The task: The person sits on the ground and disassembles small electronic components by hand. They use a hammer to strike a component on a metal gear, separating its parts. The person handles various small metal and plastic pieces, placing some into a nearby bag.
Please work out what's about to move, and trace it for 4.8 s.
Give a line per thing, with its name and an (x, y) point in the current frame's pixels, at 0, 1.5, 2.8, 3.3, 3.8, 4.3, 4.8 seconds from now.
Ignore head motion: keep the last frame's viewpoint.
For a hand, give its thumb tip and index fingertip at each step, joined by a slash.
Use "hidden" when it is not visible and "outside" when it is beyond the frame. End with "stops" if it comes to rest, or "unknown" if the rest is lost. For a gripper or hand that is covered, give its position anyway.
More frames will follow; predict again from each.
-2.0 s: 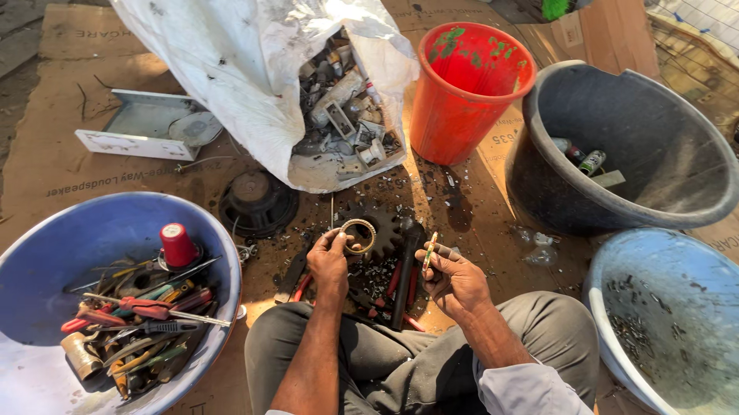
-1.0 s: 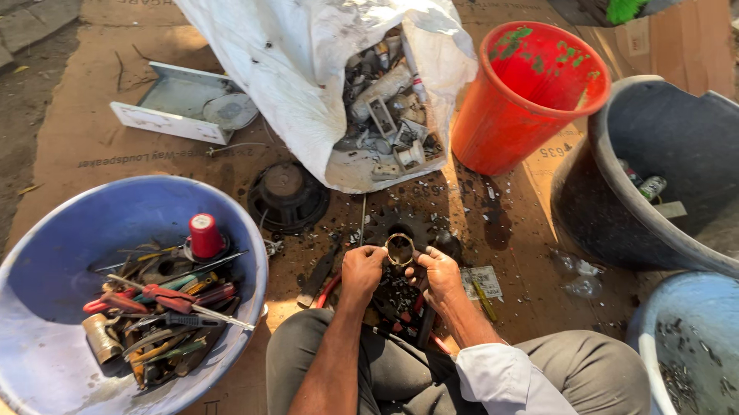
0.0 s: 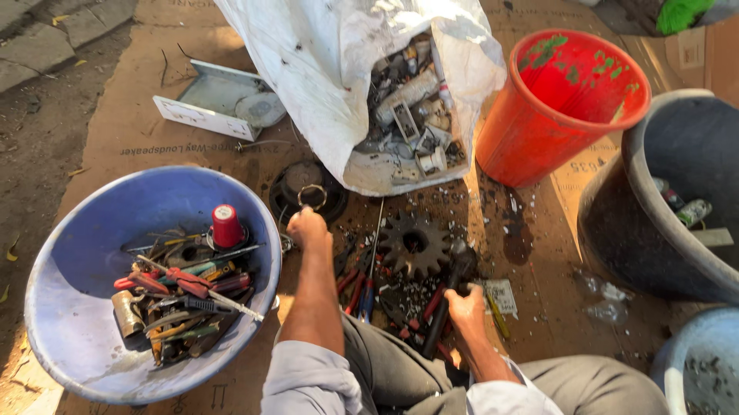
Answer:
brass ring: (312, 197) (377, 221) (311, 196) (313, 200) (324, 203) (249, 166) (249, 166)
brass ring: (312, 197) (377, 221) (311, 196) (313, 200) (324, 203) (249, 166) (249, 166)
left hand: (306, 205)/(311, 210) (365, 220)/(360, 204) (305, 206)/(294, 201) (306, 205)/(296, 204) (312, 202)/(308, 195) (332, 191)/(324, 185) (411, 152)/(404, 144)
right hand: (448, 288)/(462, 282) (442, 288)/(460, 285) (443, 291)/(462, 282) (444, 289)/(466, 283) (444, 288)/(464, 281) (444, 288)/(460, 284) (451, 307)/(459, 292)

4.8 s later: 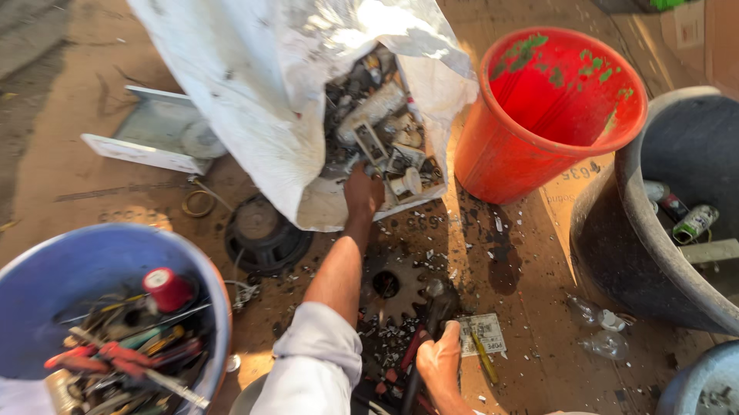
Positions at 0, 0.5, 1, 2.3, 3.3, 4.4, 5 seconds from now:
white rectangular plastic switch housing: hidden hidden (409, 315) (429, 394) (408, 353) (413, 346) (418, 342)
small white switch insert with metal contacts: hidden hidden hidden hidden (359, 308) (355, 316) (384, 330)
left hand: (379, 174)/(371, 165) (377, 206)/(374, 198) (395, 323)/(406, 316) (396, 343)/(398, 359) (326, 286)/(367, 274) (348, 285)/(359, 299) (398, 336)/(400, 331)
right hand: (434, 345)/(443, 327) (436, 343)/(445, 329) (411, 339)/(420, 309) (433, 386)/(430, 400) (405, 371)/(408, 344) (413, 365)/(415, 335) (420, 362)/(422, 328)

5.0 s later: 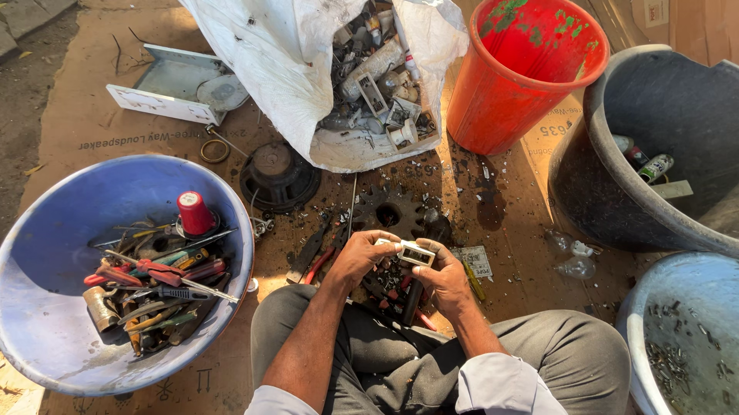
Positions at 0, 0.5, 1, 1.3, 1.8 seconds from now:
white rectangular plastic switch housing: (416, 255) (417, 252) (423, 247) (394, 287) (407, 247)
small white switch insert with metal contacts: (387, 244) (384, 244) (378, 248) (394, 252) (402, 225)
left hand: (399, 247)/(400, 246) (398, 251)/(400, 245) (359, 214)/(383, 227) (380, 223)/(406, 237) (382, 213)/(387, 219)
right hand: (417, 270)/(418, 245) (418, 265)/(418, 236) (438, 251)/(429, 243) (388, 261)/(390, 255) (404, 236)/(410, 222)

